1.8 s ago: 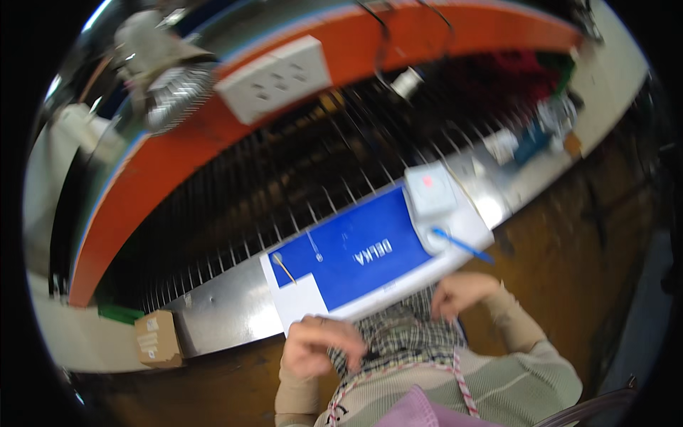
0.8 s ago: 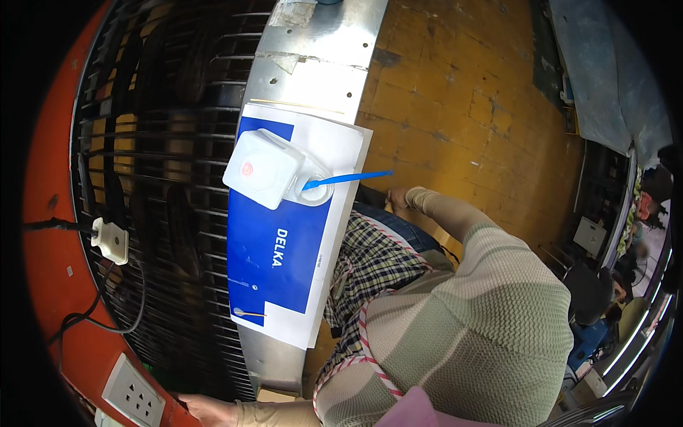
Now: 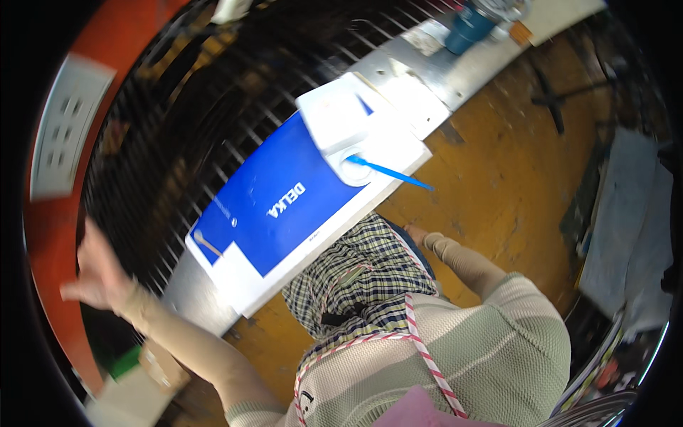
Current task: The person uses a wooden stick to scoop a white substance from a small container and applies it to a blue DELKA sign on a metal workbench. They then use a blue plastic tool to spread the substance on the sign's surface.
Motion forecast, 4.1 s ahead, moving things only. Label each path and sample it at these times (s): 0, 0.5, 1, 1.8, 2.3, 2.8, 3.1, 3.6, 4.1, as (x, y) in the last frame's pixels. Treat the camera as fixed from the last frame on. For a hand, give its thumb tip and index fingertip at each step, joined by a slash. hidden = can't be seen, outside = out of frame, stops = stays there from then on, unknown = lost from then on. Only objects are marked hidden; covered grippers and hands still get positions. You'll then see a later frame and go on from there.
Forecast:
left hand: (53, 297)/(61, 221) (85, 226)/(102, 175) (244, 166)/(228, 161) (245, 174)/(227, 167) (241, 172)/(228, 168) (231, 159)/(234, 162) (236, 159)/(235, 163) (233, 155)/(234, 161) (238, 151)/(238, 158)
right hand: (397, 246)/(395, 240) (424, 239)/(419, 242) (289, 82)/(310, 77) (266, 109)/(270, 106) (277, 109)/(278, 108) (274, 112)/(274, 106) (279, 119)/(278, 113) (274, 119)/(275, 110) (273, 113)/(271, 105)

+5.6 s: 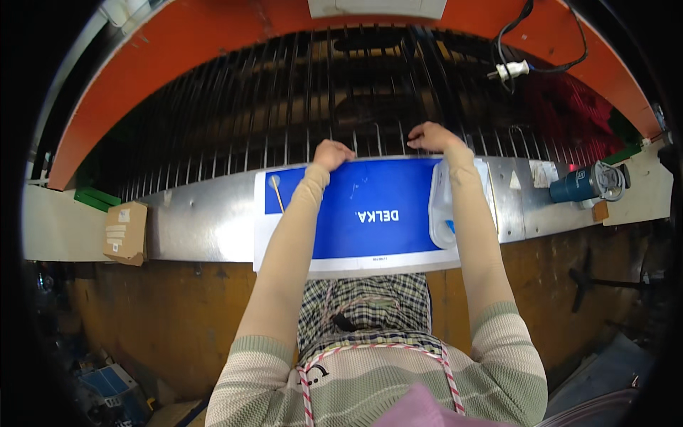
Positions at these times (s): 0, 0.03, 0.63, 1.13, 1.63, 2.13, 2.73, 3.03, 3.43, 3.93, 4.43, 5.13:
left hand: (352, 155)/(351, 155) (352, 154)/(350, 155) (352, 154)/(352, 154) (347, 149)/(350, 151) (347, 151)/(347, 153) (346, 151)/(347, 151) (344, 152)/(344, 154) (346, 152)/(347, 154) (346, 152)/(346, 154) (346, 152)/(343, 153) (335, 137)/(336, 138) (320, 145)/(322, 146)

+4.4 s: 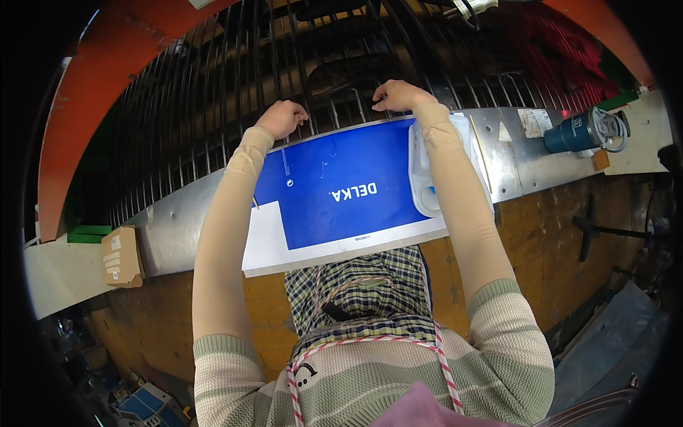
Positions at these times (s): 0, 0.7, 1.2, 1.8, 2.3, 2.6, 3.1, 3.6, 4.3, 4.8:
long plain wooden stick: (480, 147) (480, 147) (480, 147) (480, 147) (480, 147) (480, 147) (483, 151) (501, 188) (331, 184) (295, 211)
left hand: (300, 116)/(302, 116) (286, 127)/(289, 127) (290, 141)/(286, 139) (305, 125)/(298, 127) (349, 131)/(337, 124) (349, 131)/(336, 124) (350, 131)/(337, 125) (337, 138)/(354, 121) (264, 188)/(253, 202) (242, 195)/(251, 197)
right hand: (373, 108)/(376, 99) (378, 112)/(379, 104) (380, 112)/(382, 101) (375, 109)/(380, 101) (399, 70)/(404, 64) (491, 154)/(498, 156) (487, 163)/(493, 165) (505, 194)/(501, 187) (347, 203)/(351, 206) (301, 223)/(310, 224)

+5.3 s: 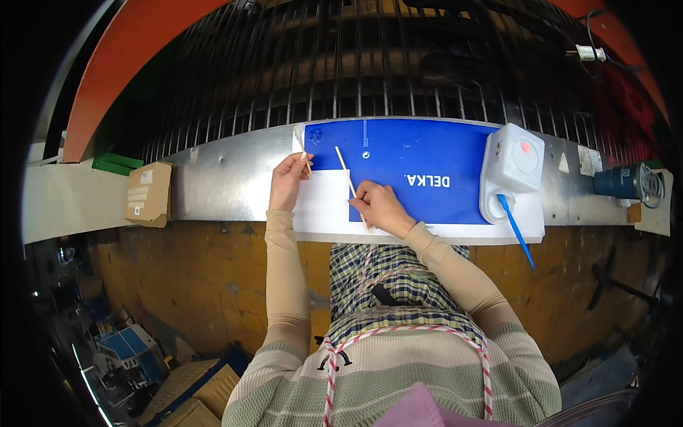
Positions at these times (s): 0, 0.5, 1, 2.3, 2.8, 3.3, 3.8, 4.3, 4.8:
short wooden stick with a white glue blob tip: (303, 151) (323, 147) (415, 166) (478, 204) (482, 209) (485, 209) (414, 185) (311, 149) (310, 153)
long plain wooden stick: (350, 185) (329, 178) (329, 178) (329, 178) (329, 178) (329, 178) (329, 178) (329, 178) (343, 163)
left hand: (304, 156)/(312, 158) (327, 155)/(331, 154) (410, 182)/(415, 177) (526, 156)/(525, 116) (531, 161)/(532, 118) stops
right hand: (351, 202)/(361, 203) (338, 173)/(345, 175) (420, 190)/(416, 188) (473, 226)/(474, 228) (475, 231)/(472, 234) (478, 230)/(483, 230) (421, 216)/(422, 212) (306, 166)/(316, 170) (343, 176)/(349, 174)

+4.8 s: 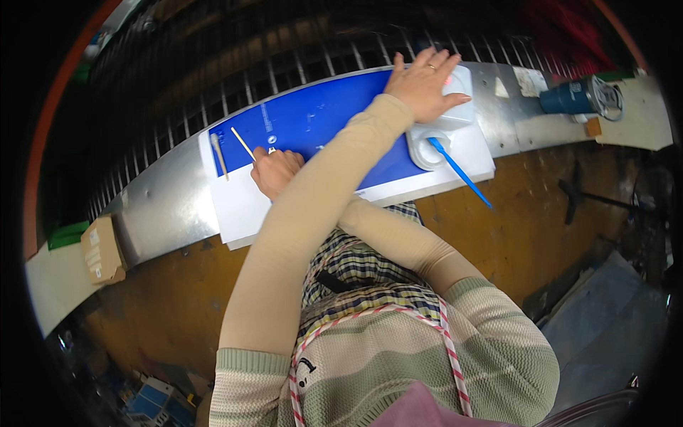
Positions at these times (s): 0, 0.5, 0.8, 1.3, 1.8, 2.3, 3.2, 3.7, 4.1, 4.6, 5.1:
long plain wooden stick: (252, 156) (412, 162) (421, 191) (423, 192) (449, 187) (430, 161) (422, 159) (464, 125) (444, 135) (442, 136) (458, 117)
left hand: (465, 99)/(454, 54) (456, 130)/(458, 58) stops
right hand: (259, 168)/(265, 163) (409, 188)/(412, 193) (419, 207)/(423, 210) (422, 210)/(422, 211) (454, 209)/(455, 206) (431, 171)/(441, 173) (450, 163)/(446, 158) (468, 144)/(467, 140) (456, 145)/(455, 137) (456, 143)/(455, 136) (458, 128)/(458, 120)

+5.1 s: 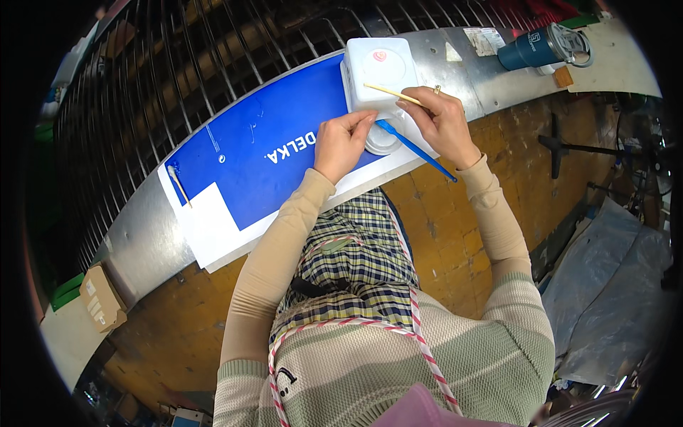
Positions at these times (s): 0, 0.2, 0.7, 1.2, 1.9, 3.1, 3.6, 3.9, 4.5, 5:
long plain wooden stick: (397, 95) (386, 94) (420, 107) (357, 26) (341, 13) (342, 14) (346, 14) stops
left hand: (375, 119)/(372, 112) (386, 124)/(382, 115) (376, 112)/(371, 108) (320, 107)/(320, 105) (368, 120)/(365, 116) (329, 111)/(328, 106) (359, 137)/(364, 127) (363, 136)/(364, 129) (357, 136)/(357, 132) (359, 135)/(354, 128)
right hand: (403, 105)/(402, 97) (395, 107)/(395, 98) (442, 120)/(440, 117) (377, 38)/(381, 33) (352, 19)/(359, 21) stops

